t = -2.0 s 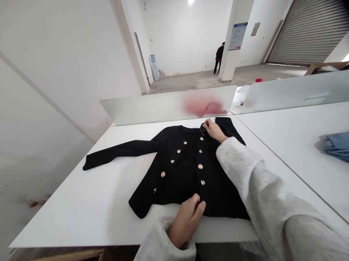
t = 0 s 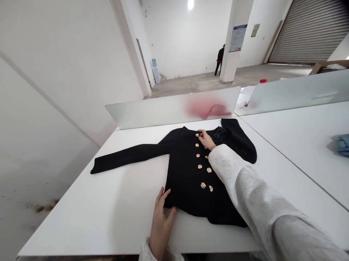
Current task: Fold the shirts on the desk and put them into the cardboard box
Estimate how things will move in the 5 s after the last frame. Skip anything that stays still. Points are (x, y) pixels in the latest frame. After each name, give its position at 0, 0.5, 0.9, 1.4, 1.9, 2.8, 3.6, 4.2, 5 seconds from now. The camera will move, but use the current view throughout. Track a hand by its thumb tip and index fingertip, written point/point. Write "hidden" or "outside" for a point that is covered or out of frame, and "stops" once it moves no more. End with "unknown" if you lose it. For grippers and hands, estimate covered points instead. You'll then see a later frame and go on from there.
left hand: (173, 203)/(171, 190) (158, 210)/(164, 205) (201, 208)/(213, 194) (205, 214)/(211, 199) (185, 202)/(179, 185) (145, 156)/(143, 152) (171, 148)/(172, 147) (170, 143)/(171, 140) (205, 159)/(207, 153)
right hand: (200, 137)/(198, 131) (203, 136)/(200, 128) (200, 138)/(198, 130) (200, 138)/(197, 134) (200, 136)/(199, 132) (198, 137)/(196, 136) (198, 137)/(197, 138) (195, 134)/(194, 130) (232, 130)/(232, 128)

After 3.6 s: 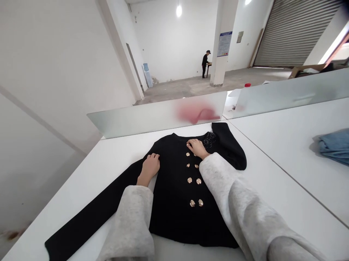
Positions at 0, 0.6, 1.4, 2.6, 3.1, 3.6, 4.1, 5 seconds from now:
black cardigan with gold buttons: (193, 179) (189, 173) (190, 171) (192, 168) (193, 168) (191, 168) (190, 165) (188, 166)
left hand: (159, 158)/(160, 156) (159, 151)/(160, 148) (193, 168)/(196, 161) unknown
right hand: (188, 144)/(187, 144) (185, 141)/(184, 137) (221, 134)/(222, 132) outside (339, 228)/(348, 228) (201, 145)/(205, 139) (201, 140)/(202, 137) (241, 198)/(234, 191)

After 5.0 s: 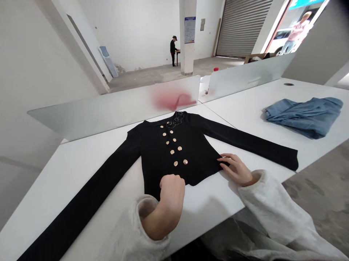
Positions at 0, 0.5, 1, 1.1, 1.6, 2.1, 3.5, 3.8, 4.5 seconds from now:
black cardigan with gold buttons: (176, 149) (176, 149) (177, 151) (177, 151) (180, 151) (180, 149) (175, 155) (174, 157) (177, 155)
left hand: (163, 199)/(172, 203) (150, 205)/(167, 181) (149, 203)/(152, 206) (149, 204)/(152, 206) (188, 182)/(185, 169) (190, 182)/(192, 169) (140, 176)/(144, 171) unknown
right hand: (222, 165)/(216, 161) (226, 165)/(219, 160) (235, 162)/(229, 158) (233, 163)/(227, 158) (288, 156)/(291, 157) (284, 126)/(297, 131) (197, 137)/(197, 125) (199, 129)/(198, 125) (203, 130)/(200, 126)

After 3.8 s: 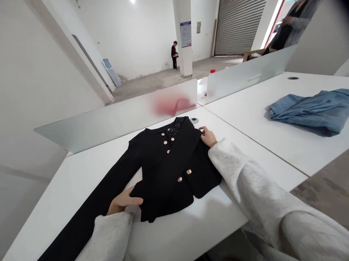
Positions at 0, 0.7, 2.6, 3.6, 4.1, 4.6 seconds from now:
black cardigan with gold buttons: (176, 164) (177, 162) hidden (181, 159) (181, 157) (177, 159)
right hand: (199, 133)/(198, 129) (204, 134)/(201, 129) (185, 147)/(183, 139) (197, 155)/(181, 147) (219, 151)/(215, 157) (221, 151)/(214, 153)

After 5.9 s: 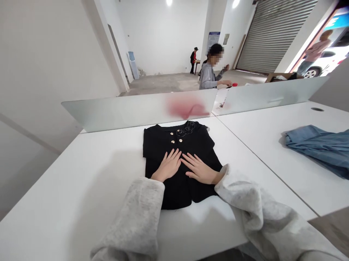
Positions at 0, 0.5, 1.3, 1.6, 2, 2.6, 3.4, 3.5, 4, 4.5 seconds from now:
black cardigan with gold buttons: (180, 161) (181, 161) (183, 164) (186, 166) (189, 172) (196, 189) (208, 218) (213, 221) (195, 171) (186, 169)
left hand: (179, 159)/(180, 151) (158, 153)/(155, 146) (232, 214)/(223, 191) (172, 200)/(168, 186) (157, 230)/(156, 209) (165, 258)/(180, 233) outside outside (156, 156)/(152, 156) (153, 153)/(151, 153)
right hand: (186, 175)/(180, 161) (214, 191)/(206, 175) (230, 182)/(227, 169) (235, 185)/(226, 177) (242, 199)/(226, 189) (253, 236)/(244, 213) (293, 246)/(271, 235) (292, 229)/(272, 220) (221, 142)/(219, 139) (210, 141)/(208, 139)

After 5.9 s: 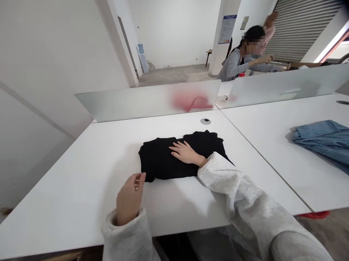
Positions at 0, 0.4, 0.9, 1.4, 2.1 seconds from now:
left hand: (144, 172)/(143, 175) (142, 175)/(144, 174) (135, 178)/(135, 175) (195, 169)/(190, 155) (196, 177)/(193, 159)
right hand: (171, 153)/(170, 147) (172, 153)/(169, 148) (169, 154)/(168, 148) (179, 150)/(175, 141) (219, 135)/(219, 137)

